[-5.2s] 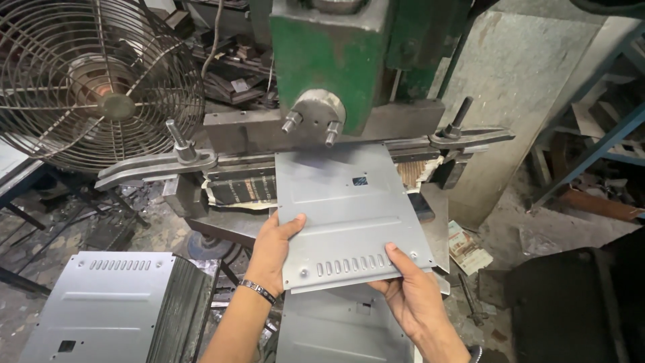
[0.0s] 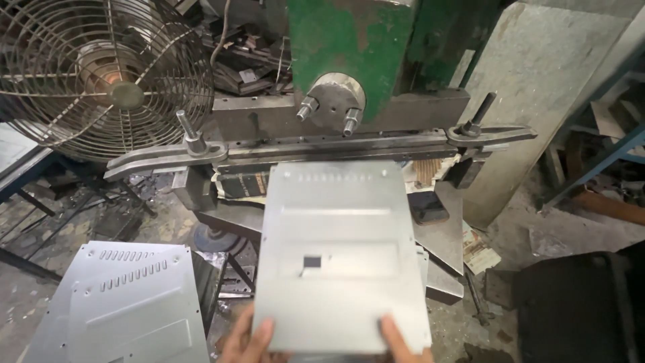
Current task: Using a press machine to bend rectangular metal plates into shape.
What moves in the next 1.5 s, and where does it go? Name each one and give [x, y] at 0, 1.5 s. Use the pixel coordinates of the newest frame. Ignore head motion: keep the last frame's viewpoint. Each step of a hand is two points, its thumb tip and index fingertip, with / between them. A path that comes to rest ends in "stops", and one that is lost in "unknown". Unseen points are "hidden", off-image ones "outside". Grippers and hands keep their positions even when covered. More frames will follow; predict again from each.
grey vented metal plate: [340, 257] [362, 218]
left hand: [279, 305]/[277, 288] [307, 192]/[318, 196]
right hand: [379, 344]/[376, 318] [411, 194]/[400, 201]

